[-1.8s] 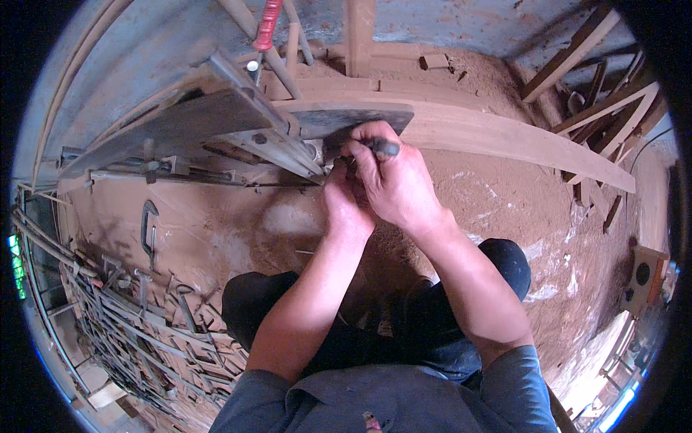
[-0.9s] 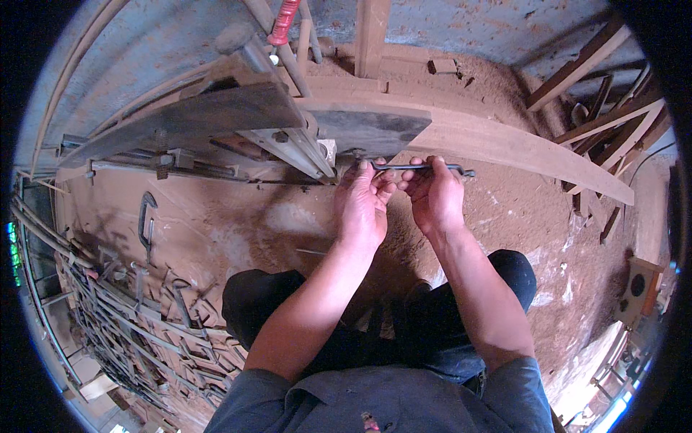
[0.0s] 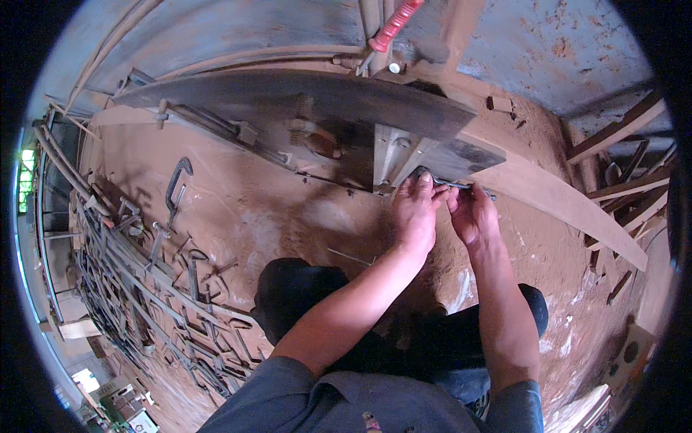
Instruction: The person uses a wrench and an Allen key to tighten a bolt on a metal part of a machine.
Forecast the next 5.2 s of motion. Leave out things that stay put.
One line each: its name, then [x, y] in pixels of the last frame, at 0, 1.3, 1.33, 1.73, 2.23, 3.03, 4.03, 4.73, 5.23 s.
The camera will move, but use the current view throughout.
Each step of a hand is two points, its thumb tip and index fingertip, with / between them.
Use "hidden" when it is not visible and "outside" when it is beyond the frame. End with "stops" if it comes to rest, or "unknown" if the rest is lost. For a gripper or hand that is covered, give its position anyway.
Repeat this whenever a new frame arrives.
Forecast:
dark metal ring wrench: [454, 184] [403, 177] [410, 179] [469, 195] [452, 187] [399, 170] [460, 194] [448, 186] [394, 194]
left hand: [429, 175]/[431, 174] [398, 178]/[410, 168] [399, 179]/[414, 171] [412, 180]/[421, 179] [422, 180]/[427, 179] [410, 180]/[427, 172] [407, 178]/[421, 180] [420, 178]/[426, 177] [403, 182]/[414, 181]
right hand: [476, 183]/[462, 178] [412, 182]/[414, 165] [415, 183]/[417, 166] [488, 184]/[470, 188] [473, 185]/[461, 182] [415, 178]/[420, 160] [465, 182]/[454, 184] [465, 186]/[454, 184] [404, 197]/[406, 182]

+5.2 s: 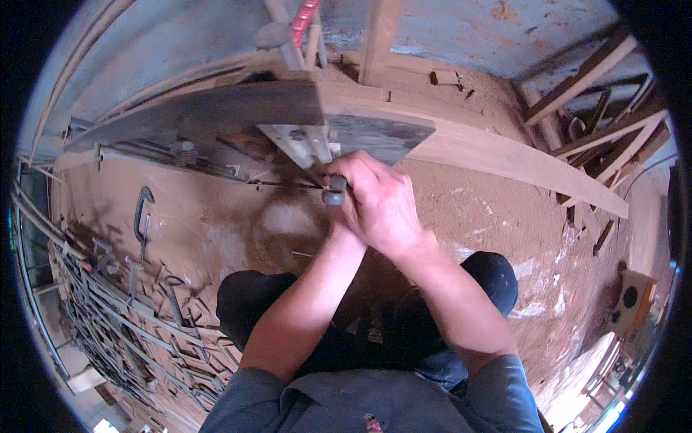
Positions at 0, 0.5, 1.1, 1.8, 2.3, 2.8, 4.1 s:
dark metal ring wrench: [337, 186] [358, 171] [415, 172] [409, 171] [408, 170] [412, 171] [417, 172]
left hand: [349, 172]/[359, 169] [349, 160]/[374, 152] [357, 168]/[370, 166] [370, 162]/[372, 160] [372, 160]/[379, 164] [380, 156]/[385, 162] [353, 167]/[371, 164]
right hand: [345, 188]/[342, 173] [356, 169]/[357, 160] [451, 159]/[435, 162] [441, 165]/[431, 168] [439, 164]/[425, 167] [443, 165]/[427, 166] [456, 159]/[440, 162]

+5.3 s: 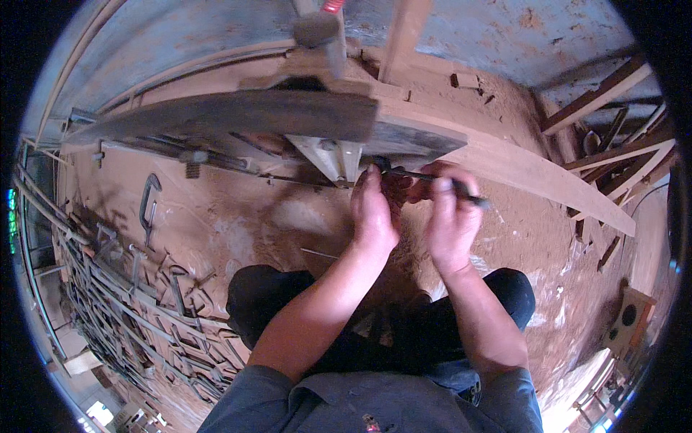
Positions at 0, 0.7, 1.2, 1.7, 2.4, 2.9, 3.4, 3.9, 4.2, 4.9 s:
dark metal ring wrench: [428, 179] [344, 205] [418, 178] [410, 172] [353, 200] [348, 209] [511, 164] [492, 174] [494, 177] [484, 172]
left hand: [371, 169]/[385, 168] [350, 173]/[377, 172] [369, 167]/[379, 167] [376, 165]/[379, 165] [367, 169]/[385, 166] [371, 175]/[383, 169] [374, 168]/[377, 172] [369, 157]/[378, 163] [367, 158]/[377, 165] [362, 155]/[375, 163]
right hand: [438, 177]/[429, 174] [359, 200]/[355, 182] [447, 171]/[433, 172] [432, 170]/[416, 170] [360, 196]/[360, 178] [369, 199]/[360, 183] [520, 143]/[499, 147] [502, 151]/[483, 159] [505, 152]/[485, 159] [493, 144]/[478, 154]

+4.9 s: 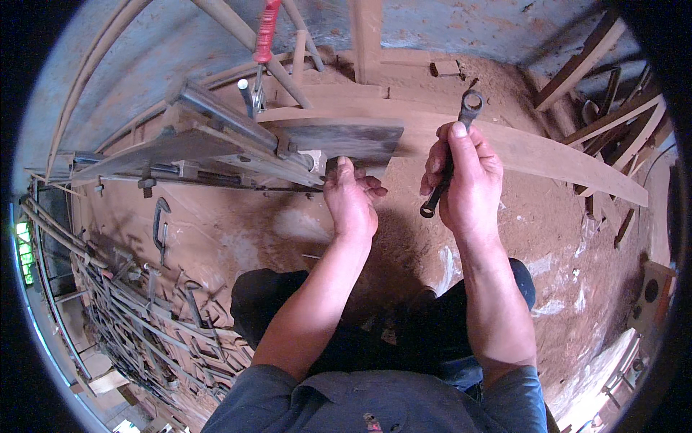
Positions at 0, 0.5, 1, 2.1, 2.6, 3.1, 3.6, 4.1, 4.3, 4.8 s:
dark metal ring wrench: [450, 157] [449, 162] [445, 152] [393, 177] [393, 175] [406, 165] [350, 163] [369, 183] [409, 173] [395, 171]
left hand: [339, 157]/[354, 164] [340, 158]/[355, 164] [339, 160]/[352, 165] [360, 167]/[370, 169] [360, 164]/[371, 165] [361, 162]/[375, 164] [341, 161]/[360, 157] [338, 168]/[359, 162] [347, 171]/[361, 168] [359, 169]/[362, 164]
right hand: [455, 126]/[441, 139] [455, 128]/[440, 142] [462, 121]/[444, 131] [426, 170]/[406, 171] [430, 165]/[406, 168] [428, 157]/[407, 159] [337, 169]/[339, 152] [349, 175]/[354, 171] [436, 154]/[414, 162] [418, 165]/[400, 168]

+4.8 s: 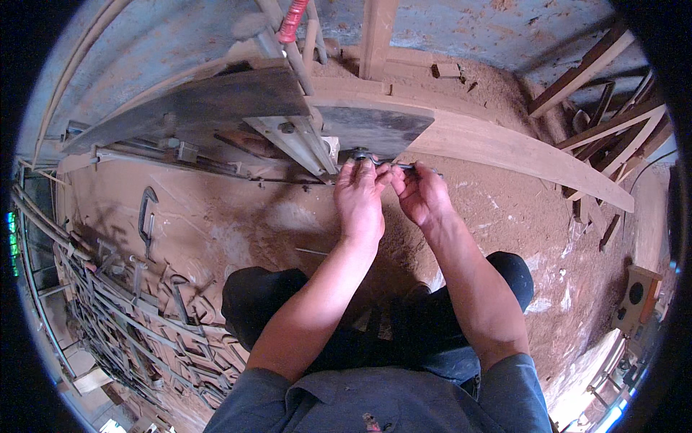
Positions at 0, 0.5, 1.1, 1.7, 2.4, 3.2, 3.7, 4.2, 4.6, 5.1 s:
dark metal ring wrench: [400, 166] [412, 176] [360, 183] [362, 166] [400, 166] [368, 150] [423, 171] [402, 171] [399, 172] [398, 166]
left hand: [367, 161]/[370, 156] [361, 165]/[377, 162] [356, 157]/[374, 151] [349, 158]/[367, 152] [370, 163]/[371, 160] [351, 161]/[374, 152] [352, 166]/[362, 159] [362, 165]/[367, 164] [373, 162]/[372, 161] [365, 159]/[369, 157]
right hand: [421, 161]/[403, 163] [409, 169]/[403, 160] [354, 180]/[354, 167] [353, 170]/[349, 161] [432, 160]/[416, 160] [359, 166]/[359, 153] [436, 148]/[422, 158] [428, 163]/[411, 162] [420, 164]/[398, 166] [418, 161]/[393, 162]

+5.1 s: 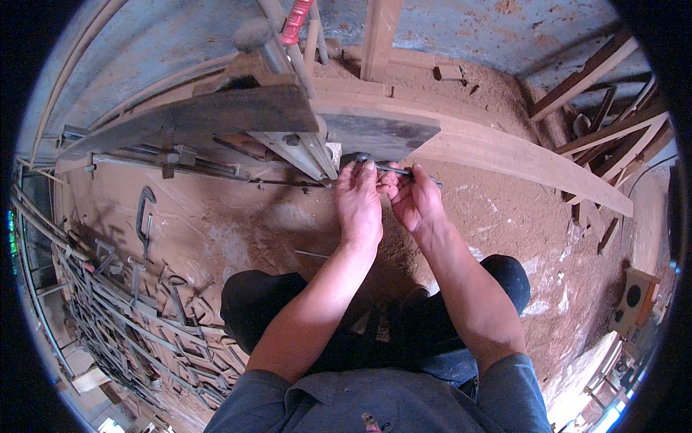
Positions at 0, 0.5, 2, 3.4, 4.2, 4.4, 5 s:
dark metal ring wrench: [398, 171] [344, 174] [395, 174] [412, 175] [424, 167] [388, 187] [420, 173]
left hand: [366, 164]/[370, 161] [344, 170]/[368, 159] [371, 162]/[373, 166] [359, 173]/[370, 172] [365, 164]/[378, 166] [357, 169]/[369, 163] [362, 167]/[373, 165]
right hand: [418, 166]/[393, 166] [358, 176]/[355, 159] [415, 168]/[396, 168] [417, 161]/[404, 168] [427, 161]/[417, 161] [369, 177]/[365, 171] [439, 161]/[422, 164]

